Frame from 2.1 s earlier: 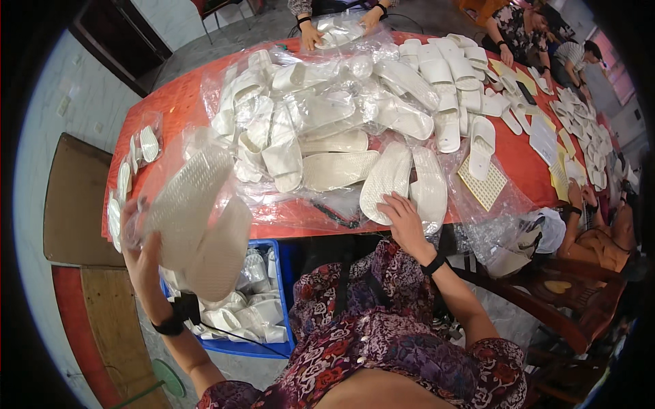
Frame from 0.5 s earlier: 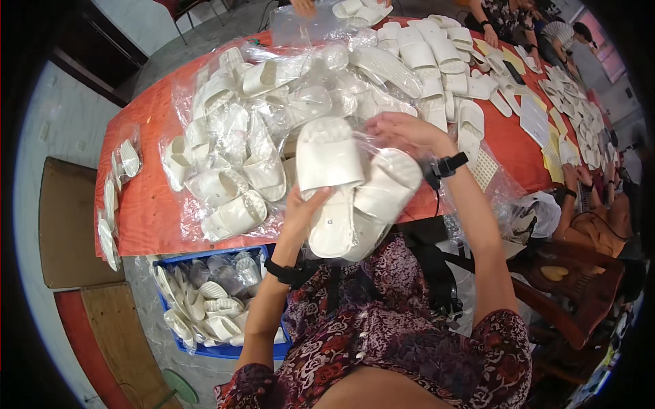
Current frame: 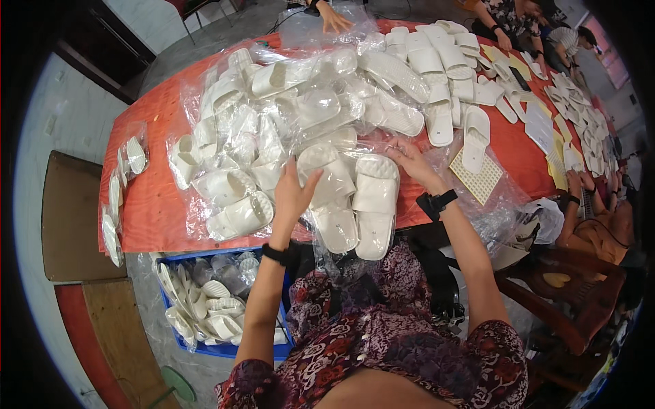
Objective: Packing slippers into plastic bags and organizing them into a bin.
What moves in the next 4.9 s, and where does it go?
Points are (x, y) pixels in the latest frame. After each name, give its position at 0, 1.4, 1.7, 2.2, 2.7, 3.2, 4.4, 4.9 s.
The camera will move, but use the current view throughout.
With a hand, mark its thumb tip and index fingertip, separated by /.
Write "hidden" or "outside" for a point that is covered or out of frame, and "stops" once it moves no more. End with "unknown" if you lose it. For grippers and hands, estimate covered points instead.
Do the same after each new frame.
clear plastic bag: (346, 199) (349, 134) (357, 236) (414, 232) (412, 209) (427, 213) (450, 201) (457, 200)
yellow sticker sheet: (477, 176) (477, 176) (477, 176) (477, 176) (477, 176) (477, 176) (477, 176) (522, 173)
left hand: (319, 173)/(293, 159) (216, 124)/(210, 126) (270, 152)/(264, 156) (342, 155)/(332, 150) (371, 178)/(372, 167) (383, 164)/(383, 146) (426, 219)/(435, 199) (426, 219)/(437, 199)
right hand: (387, 151)/(386, 152) (464, 114)/(452, 111) (403, 168)/(401, 169) (449, 194)/(449, 196) (444, 203)/(446, 189) (446, 183)/(432, 173) (477, 178)/(486, 174) (528, 176)/(530, 178)

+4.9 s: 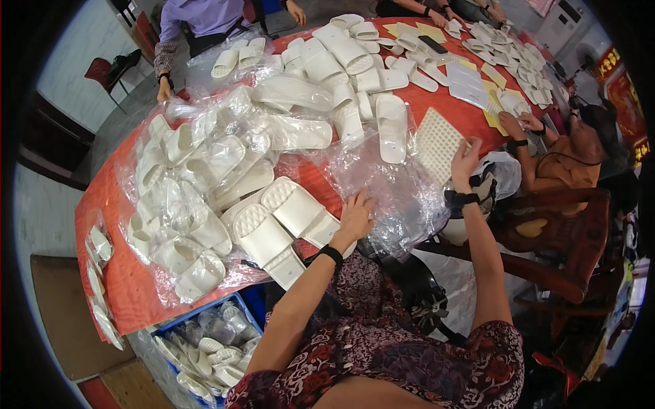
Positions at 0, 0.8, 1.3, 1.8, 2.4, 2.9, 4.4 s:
white slide slipper: (266, 243) (266, 243) (266, 243) (266, 243) (266, 243) (266, 243) (279, 249)
white slide slipper: (303, 215) (303, 215) (303, 215) (303, 215) (303, 215) (303, 215) (305, 240)
yellow sticker sheet: (440, 145) (394, 174) stops
left hand: (371, 220)/(374, 198) (371, 217)/(376, 202) (414, 284)/(419, 266) (407, 313)/(415, 307) (384, 301)/(400, 290) (235, 244)/(232, 228) (282, 209)/(278, 209)
right hand: (461, 141)/(465, 141) (425, 178)/(434, 167) (432, 175)/(428, 167) (389, 267)/(396, 265) (434, 296)/(440, 298) (336, 243)/(333, 230) (299, 203)/(299, 199)

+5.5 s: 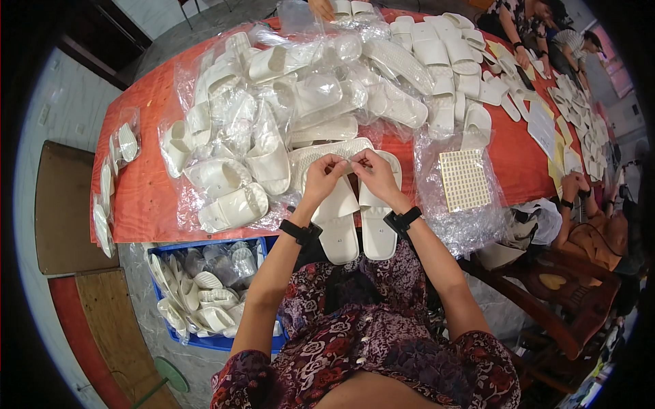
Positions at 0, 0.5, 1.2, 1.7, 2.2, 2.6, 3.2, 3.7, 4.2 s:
white slide slipper: (336, 212) (336, 212) (336, 212) (336, 212) (336, 212) (336, 212) (338, 203) (483, 167) (510, 148)
white slide slipper: (378, 212) (378, 212) (378, 212) (378, 212) (378, 212) (378, 212) (390, 186) (509, 163) (534, 161)
left hand: (345, 163)/(344, 165) (347, 164)/(344, 166) (344, 164)/(344, 165) (345, 163)/(344, 166) (346, 164)/(345, 161) (310, 190)/(302, 178) (322, 197)/(304, 184) (320, 191)/(321, 181) (255, 208)/(249, 197)
right hand: (355, 165)/(356, 161) (353, 166)/(356, 163) (353, 162)/(356, 158) (353, 164)/(356, 163) (360, 161)/(363, 158) (376, 227)/(378, 218) (367, 203)/(373, 192) (504, 163)/(504, 153) (513, 147)/(520, 145)

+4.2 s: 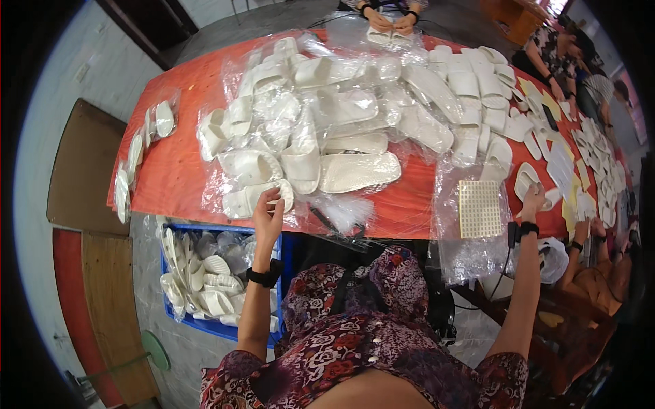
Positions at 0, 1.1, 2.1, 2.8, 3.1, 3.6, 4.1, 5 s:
white slide slipper: (249, 166) (249, 166) (291, 186) (352, 191) (355, 185) (353, 193) stops
white slide slipper: (254, 199) (254, 199) (334, 205) (400, 183) (404, 170) (393, 181) stops
clear plastic bag: (246, 185) (246, 185) (309, 199) (372, 180) (377, 147) (386, 134) (364, 223) (364, 223)
left hand: (282, 201)/(278, 190) (263, 161)/(248, 137) (282, 159)/(268, 162) (333, 121)/(330, 124) (307, 91)/(310, 92) (249, 118)/(239, 116) (305, 139)/(292, 137) (384, 146)/(381, 144)
right hand: (532, 184)/(539, 183) (330, 196)/(335, 183) (366, 184)/(366, 176) (426, 138)/(421, 141) (444, 114)/(438, 111) (513, 132)/(516, 118) (432, 161)/(428, 168) (418, 145)/(416, 150)

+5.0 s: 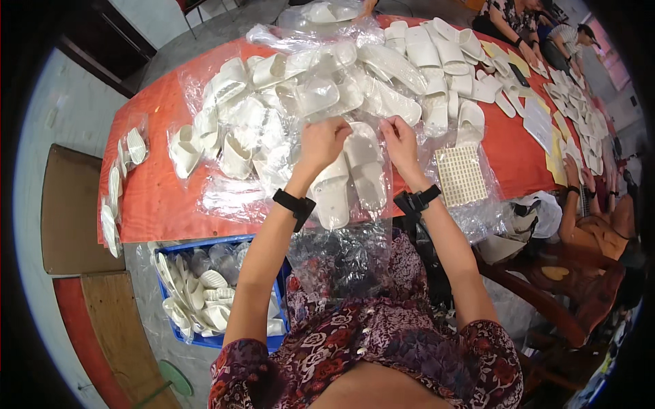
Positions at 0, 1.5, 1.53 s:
clear plastic bag: (343, 210) (455, 195) (454, 194)
left hand: (348, 130)/(345, 129) (422, 203)/(425, 181) (422, 203)/(426, 181)
right hand: (382, 123)/(381, 128) (492, 200)/(489, 205) (493, 199)/(490, 204)

